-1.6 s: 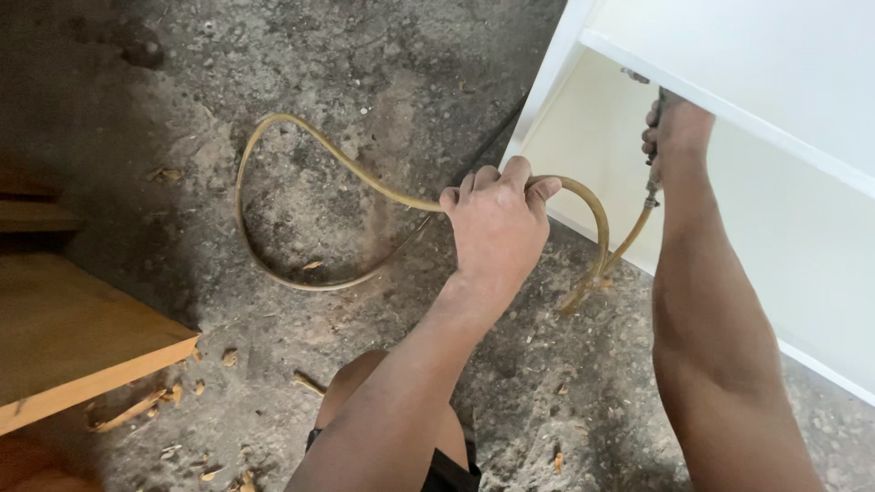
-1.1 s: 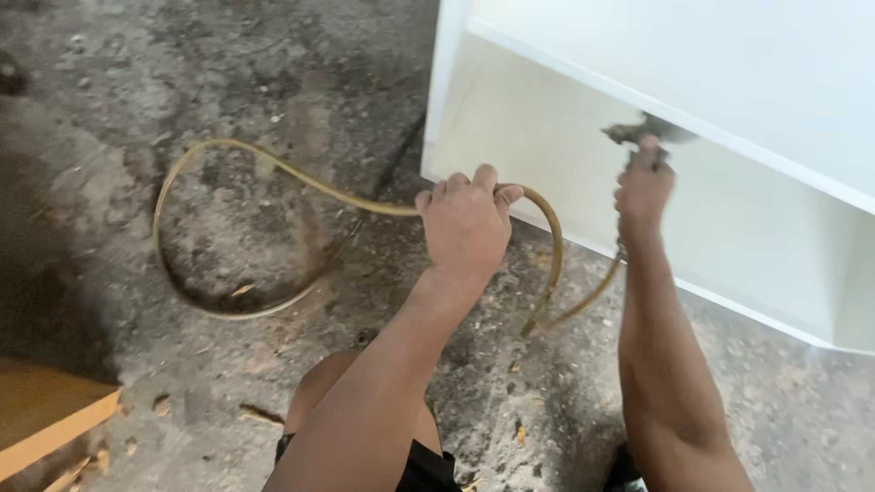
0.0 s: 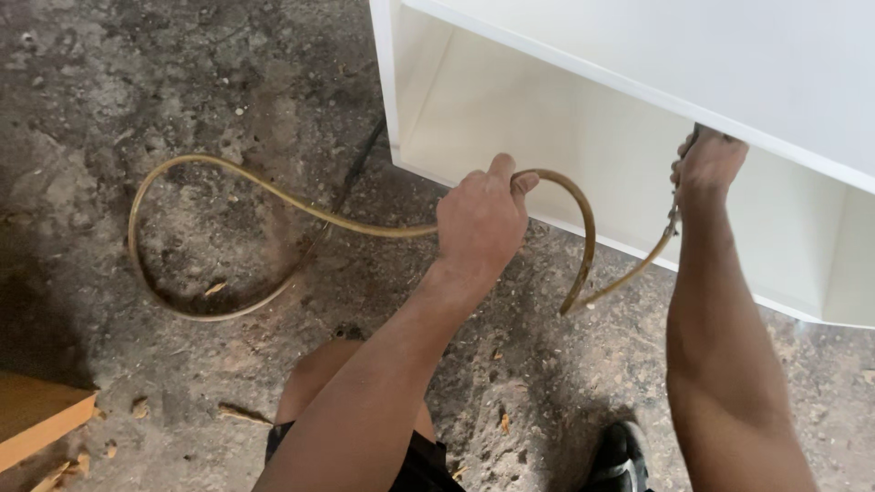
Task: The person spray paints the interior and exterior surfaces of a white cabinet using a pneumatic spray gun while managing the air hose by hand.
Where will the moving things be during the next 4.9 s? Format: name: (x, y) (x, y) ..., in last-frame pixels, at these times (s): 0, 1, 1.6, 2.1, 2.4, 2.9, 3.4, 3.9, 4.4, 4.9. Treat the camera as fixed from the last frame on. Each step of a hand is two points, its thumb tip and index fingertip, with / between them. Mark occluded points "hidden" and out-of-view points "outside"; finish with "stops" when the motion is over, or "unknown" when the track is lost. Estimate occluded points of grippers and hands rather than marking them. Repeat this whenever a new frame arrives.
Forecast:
metal spray gun with paint cup: (692, 138) (633, 137) (778, 195) (789, 194) (745, 255) outside outside outside outside outside
yellow air hose: (427, 230) (408, 241) (471, 256) (475, 258) (480, 261) (496, 266) (473, 255) (467, 250) stops
left hand: (534, 172)/(506, 182) (514, 186)/(490, 188) (591, 199)/(566, 215) (583, 225)/(560, 237) (584, 243)/(556, 250) (606, 246)/(582, 249) (593, 245)/(567, 248) (595, 238)/(570, 246) (591, 228)/(568, 236) (591, 234)/(564, 247)
right hand: (725, 109)/(700, 138) (645, 107)/(639, 122) (829, 130)/(802, 143) (821, 193)/(766, 221) (750, 272)/(706, 285) outside outside outside outside outside

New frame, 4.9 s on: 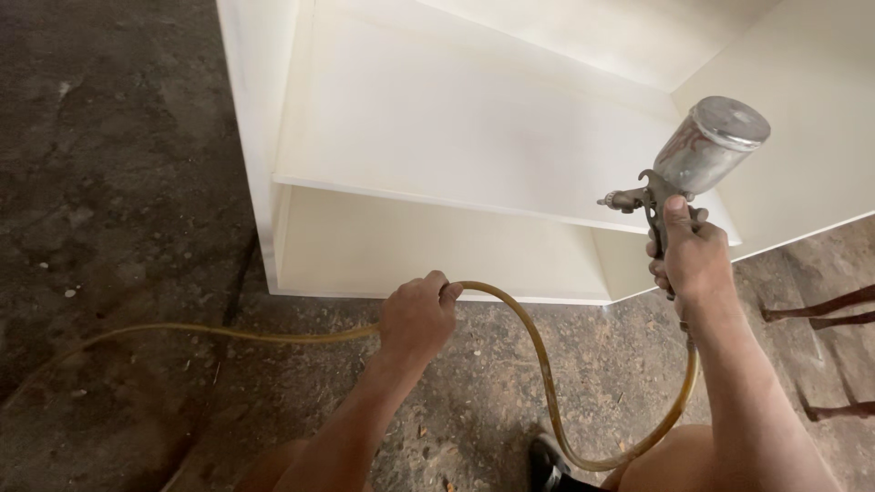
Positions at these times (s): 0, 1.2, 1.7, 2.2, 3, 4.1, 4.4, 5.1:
metal spray gun with paint cup: (673, 187) (665, 184) (679, 153) (665, 127) (597, 107) (581, 141) (583, 127) (568, 75)
yellow air hose: (369, 331) (371, 331) (368, 323) (386, 300) (447, 269) (443, 244) (449, 242) (437, 228)
left hand: (460, 285)/(445, 300) (463, 284)/(450, 296) (459, 279)/(449, 286) (480, 261)/(466, 266) (511, 209)/(487, 221) (513, 191)/(493, 202) (520, 185)/(502, 193) (511, 158)/(490, 173)
right hand: (676, 192)/(655, 234) (685, 191)/(660, 232) (687, 156)/(668, 195) (678, 126)/(649, 161) (598, 110)/(591, 147) (587, 148)/(577, 182) (595, 134)/(581, 172) (576, 74)/(571, 116)

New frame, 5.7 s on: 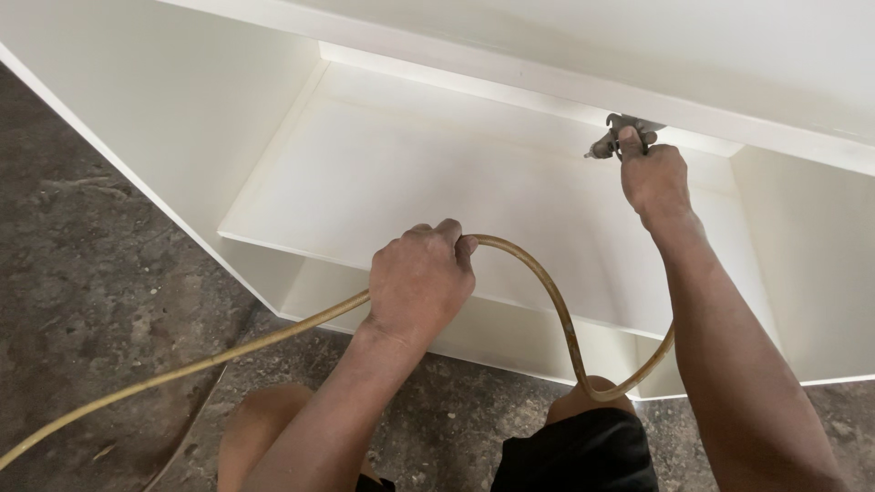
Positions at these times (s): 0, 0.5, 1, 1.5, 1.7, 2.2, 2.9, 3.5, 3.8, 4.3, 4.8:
metal spray gun with paint cup: (623, 131) (648, 133) (642, 130) (669, 129) (689, 143) (760, 211) outside outside (600, 421) (574, 352) (599, 330)
yellow air hose: (361, 298) (373, 294) (379, 289) (390, 289) (396, 290) (422, 310) (464, 425) (427, 482) outside (320, 427) (296, 433)
left hand: (470, 241)/(449, 252) (483, 238)/(462, 250) (491, 235)/(469, 246) (503, 237)/(483, 247) (513, 239)/(490, 251) (546, 271)/(522, 281) (580, 456)/(550, 451) outside outside (412, 392)/(398, 389) (385, 407)/(376, 404)
right hand: (625, 124)/(629, 173) (660, 123)/(652, 171) (654, 124)/(644, 173) (681, 123)/(669, 172) (703, 133)/(688, 183) (779, 203)/(757, 240) outside outside (588, 444)/(588, 456) (578, 341)/(569, 360) (592, 319)/(589, 335)

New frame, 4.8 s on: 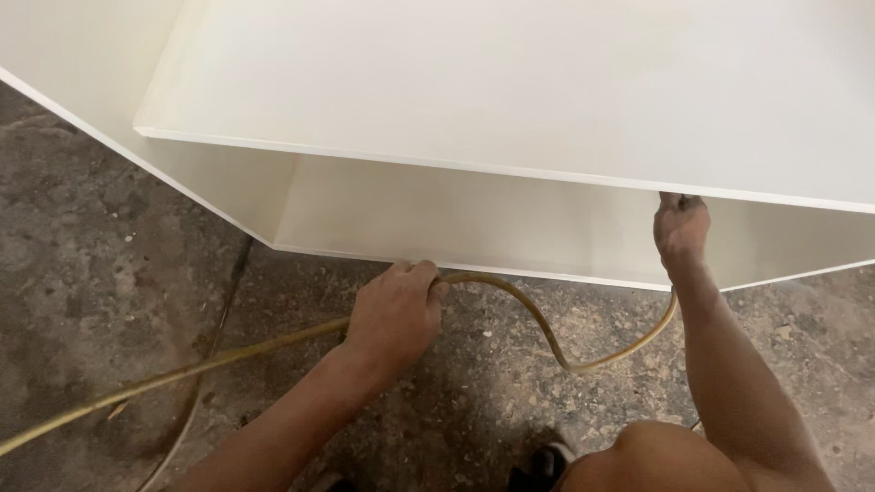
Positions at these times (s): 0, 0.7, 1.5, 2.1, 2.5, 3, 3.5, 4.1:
metal spray gun with paint cup: (674, 200) (649, 193) (619, 186) (483, 182) (473, 175) (441, 152) (407, 132) (395, 151)
yellow air hose: (339, 324) (349, 303) (325, 289) (270, 280) (267, 249) (284, 228) (275, 231) (277, 228)
left hand: (441, 287)/(429, 287) (455, 276)/(440, 274) (433, 262)/(419, 259) (375, 282)/(361, 277) (354, 263)/(352, 259) (360, 254)/(358, 243) (344, 258)/(348, 242) (341, 258)/(348, 244)
right hand: (667, 186)/(659, 209) (651, 173)/(643, 191) (640, 146)/(631, 161) (493, 197)/(491, 220) (483, 163)/(480, 194) (452, 166)/(444, 194) (418, 133)/(414, 169) (405, 166)/(409, 202)

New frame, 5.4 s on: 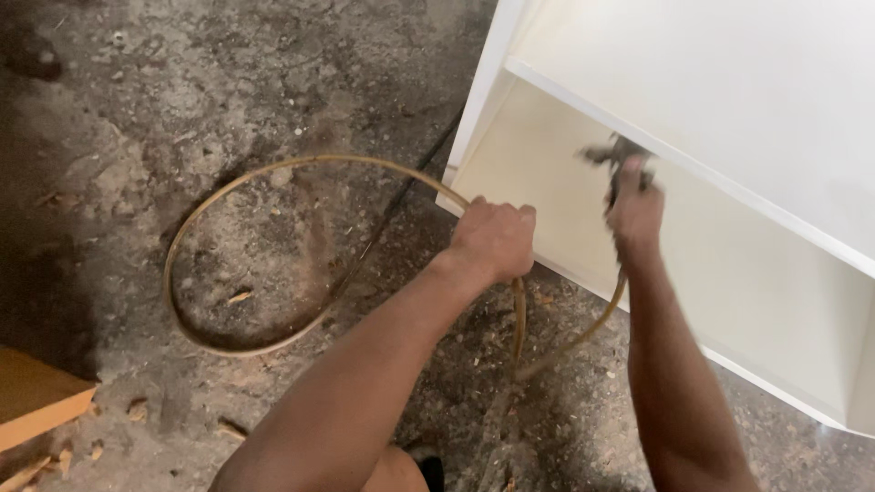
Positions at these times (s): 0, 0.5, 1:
left hand: (517, 242)/(516, 234) (526, 233)/(527, 223) (524, 231)/(522, 213)
right hand: (637, 160)/(613, 194) (640, 157)/(618, 196) (677, 131)/(652, 159)

